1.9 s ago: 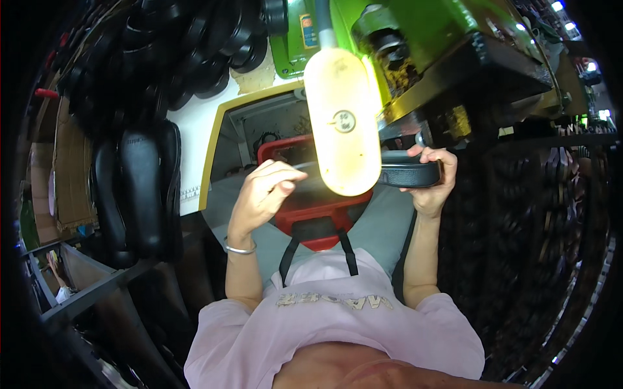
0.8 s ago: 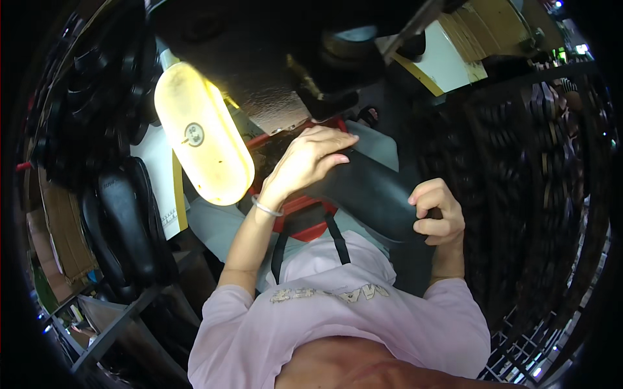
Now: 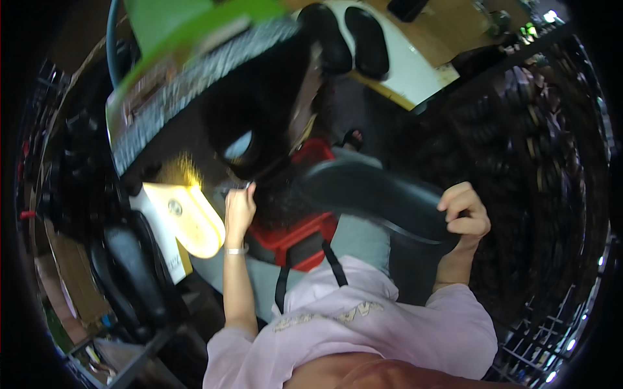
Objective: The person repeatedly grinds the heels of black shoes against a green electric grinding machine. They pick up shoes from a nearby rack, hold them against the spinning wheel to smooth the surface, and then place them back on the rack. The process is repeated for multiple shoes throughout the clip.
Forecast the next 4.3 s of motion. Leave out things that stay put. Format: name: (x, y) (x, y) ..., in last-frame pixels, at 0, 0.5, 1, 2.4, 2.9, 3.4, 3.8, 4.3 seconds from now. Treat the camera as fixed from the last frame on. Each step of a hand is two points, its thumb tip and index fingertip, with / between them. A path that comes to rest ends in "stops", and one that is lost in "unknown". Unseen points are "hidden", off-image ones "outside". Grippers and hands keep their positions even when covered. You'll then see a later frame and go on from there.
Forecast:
black shoe sole: (375, 197) (375, 36) (364, 22) hidden hidden hidden hidden hidden
black shoe sole: hidden hidden hidden (225, 248) (312, 173) (284, 181) (242, 211) (254, 205)
left hand: (250, 188)/(251, 190) (294, 234)/(295, 233) (119, 166)/(107, 155) (201, 306)/(203, 308) (288, 217)/(259, 197) (253, 223)/(229, 215) (228, 239)/(203, 230) (240, 237)/(222, 226)
right hand: (441, 234)/(446, 226) (382, 66)/(389, 57) (372, 71)/(375, 59) (288, 211)/(261, 175) (360, 144)/(382, 102) (331, 149)/(356, 102) (303, 166)/(321, 124) (283, 185)/(296, 150)

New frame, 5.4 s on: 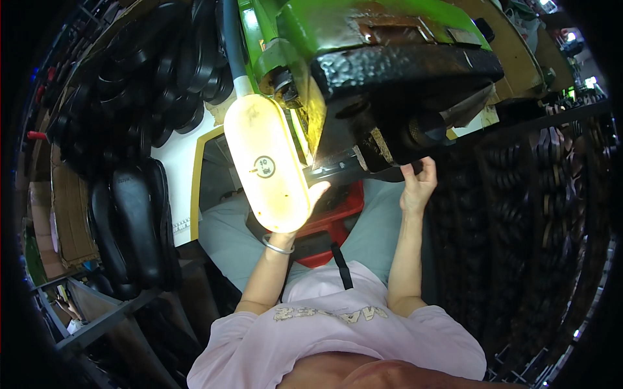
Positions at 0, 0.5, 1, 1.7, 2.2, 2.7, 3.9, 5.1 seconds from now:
black shoe sole: (358, 165) (341, 170) (298, 186) (327, 171) (371, 167) (308, 179) (279, 196) (435, 39)
left hand: (317, 183)/(304, 170) (280, 196)/(262, 189) (255, 215)/(241, 213) (330, 187)/(310, 167) (324, 193)/(300, 164) (249, 216)/(228, 197) (241, 240)/(224, 236) (156, 185)/(135, 185)
right hand: (400, 163)/(413, 155) (373, 170)/(402, 146) (312, 192)/(366, 160) (340, 179)/(349, 157) (432, 159)/(452, 155) (358, 165)/(396, 138) (321, 190)/(363, 143) (402, 105)/(402, 96)

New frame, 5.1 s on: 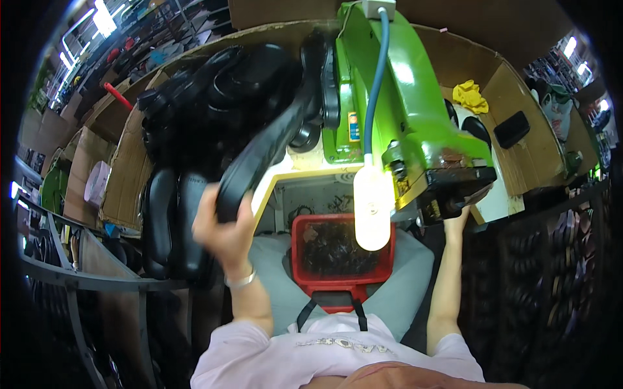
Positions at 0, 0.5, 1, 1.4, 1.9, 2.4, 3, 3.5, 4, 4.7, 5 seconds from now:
black shoe sole: (261, 156) (394, 238) (351, 237) (329, 240) (376, 229) (379, 235) (386, 234) (341, 239) (376, 232) (409, 232) (359, 234)
left hand: (244, 198)/(226, 190) (356, 261)/(342, 241) (322, 253)/(300, 234) (287, 254)/(275, 240) (371, 238)/(368, 221) (374, 244)/(363, 229) (331, 244)/(321, 233) (302, 254)/(292, 247) (375, 243)/(361, 228) (353, 245)/(339, 223) (308, 254)/(292, 237)
right hand: (442, 189)/(443, 181) (427, 235)/(463, 209) (402, 229)/(430, 202) (373, 234)/(396, 215) (378, 234)/(397, 215) (409, 242)/(417, 231) (424, 237)/(446, 219) (371, 242)/(399, 220) (377, 236)/(387, 218) (450, 233)/(476, 222) (403, 233)/(437, 208)

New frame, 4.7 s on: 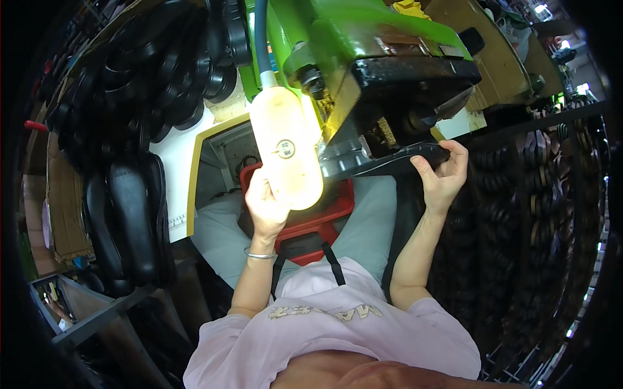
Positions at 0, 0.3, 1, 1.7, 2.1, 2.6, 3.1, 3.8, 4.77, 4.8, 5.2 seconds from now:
black shoe sole: (362, 162) (303, 176) (371, 123) hidden hidden hidden hidden hidden hidden hidden hidden
black shoe sole: (131, 218) (131, 218) (131, 218) (131, 218) (127, 231) (320, 201) (322, 169) (290, 179) (357, 160) (359, 160) (356, 153)
left hand: (300, 190)/(279, 168) (253, 213)/(231, 198) (333, 239)/(331, 229) (175, 262)/(154, 244) (160, 269)/(153, 274) (264, 239)/(258, 227) (281, 203)/(262, 184) (256, 198)/(244, 183) (316, 178)/(304, 163) (317, 179)/(304, 164) (350, 166)/(314, 148)
right hand: (412, 158)/(441, 143) (355, 166)/(392, 131) (386, 153)/(390, 125) (404, 82)/(407, 74) (346, 158)/(348, 148) (378, 178)/(389, 144) (365, 158)/(391, 127) (311, 171)/(334, 148) (406, 154)/(431, 137) (410, 153)/(435, 135) (389, 150)/(402, 133)

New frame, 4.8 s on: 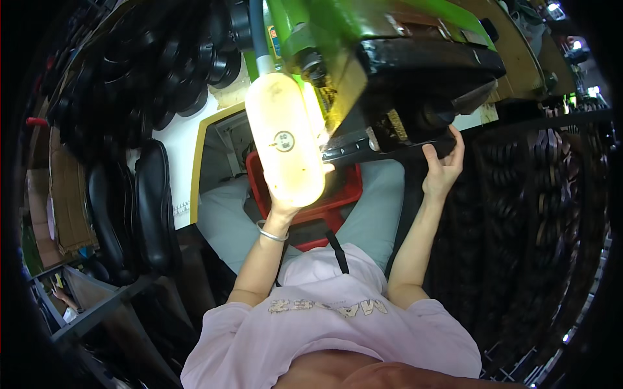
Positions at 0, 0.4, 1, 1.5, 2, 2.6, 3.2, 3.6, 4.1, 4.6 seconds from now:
black shoe sole: (368, 148) (365, 141) (365, 148) (319, 167) (294, 166) (343, 155) (305, 167) (337, 159) (367, 154) (303, 163)
left hand: (324, 167)/(311, 151) (359, 155)/(322, 135) (307, 168)/(292, 149) (259, 194)/(239, 182) (254, 194)/(242, 188) (302, 183)/(298, 167) (279, 185)/(265, 171) (334, 172)/(313, 149) (325, 180)/(302, 158) (244, 193)/(228, 175)
right hand: (421, 144)/(447, 126) (399, 138)/(412, 122) (421, 140)/(455, 121) (380, 156)/(411, 127) (342, 161)/(358, 136) (380, 157)/(402, 127) (329, 171)/(352, 139) (342, 156)/(348, 137) (428, 146)/(444, 143) (346, 155)/(385, 122)

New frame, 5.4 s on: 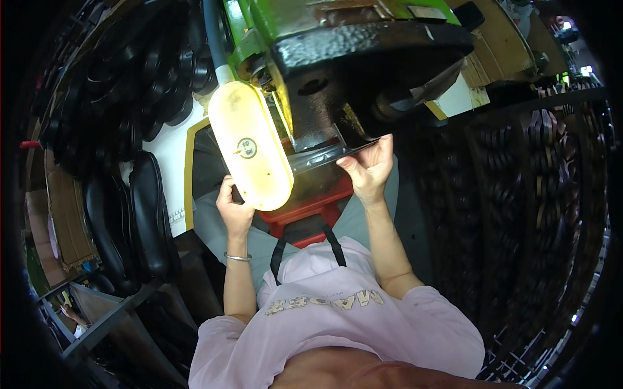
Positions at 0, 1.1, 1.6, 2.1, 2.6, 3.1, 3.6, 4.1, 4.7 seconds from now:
black shoe sole: (310, 160) (408, 95) (420, 38) hidden hidden hidden hidden hidden hidden
black shoe sole: (151, 216) (151, 216) (151, 216) (140, 227) (272, 211) (315, 157) (268, 177) (307, 150) (329, 152)
left hand: (258, 192)/(244, 178) (334, 206)/(325, 180) (180, 254)/(155, 232) (165, 263)/(163, 267) (234, 237)/(233, 236) (279, 193)/(250, 169) (240, 212)/(210, 189) (310, 166)/(299, 155) (319, 164)/(301, 154)
right hand: (335, 160)/(360, 123) (395, 140)/(419, 117) (442, 42)/(447, 36) (366, 134)/(369, 124) (344, 156)/(338, 127) (380, 127)/(390, 97) (328, 150)/(350, 114) (319, 154)/(338, 125) (368, 152)/(377, 134)

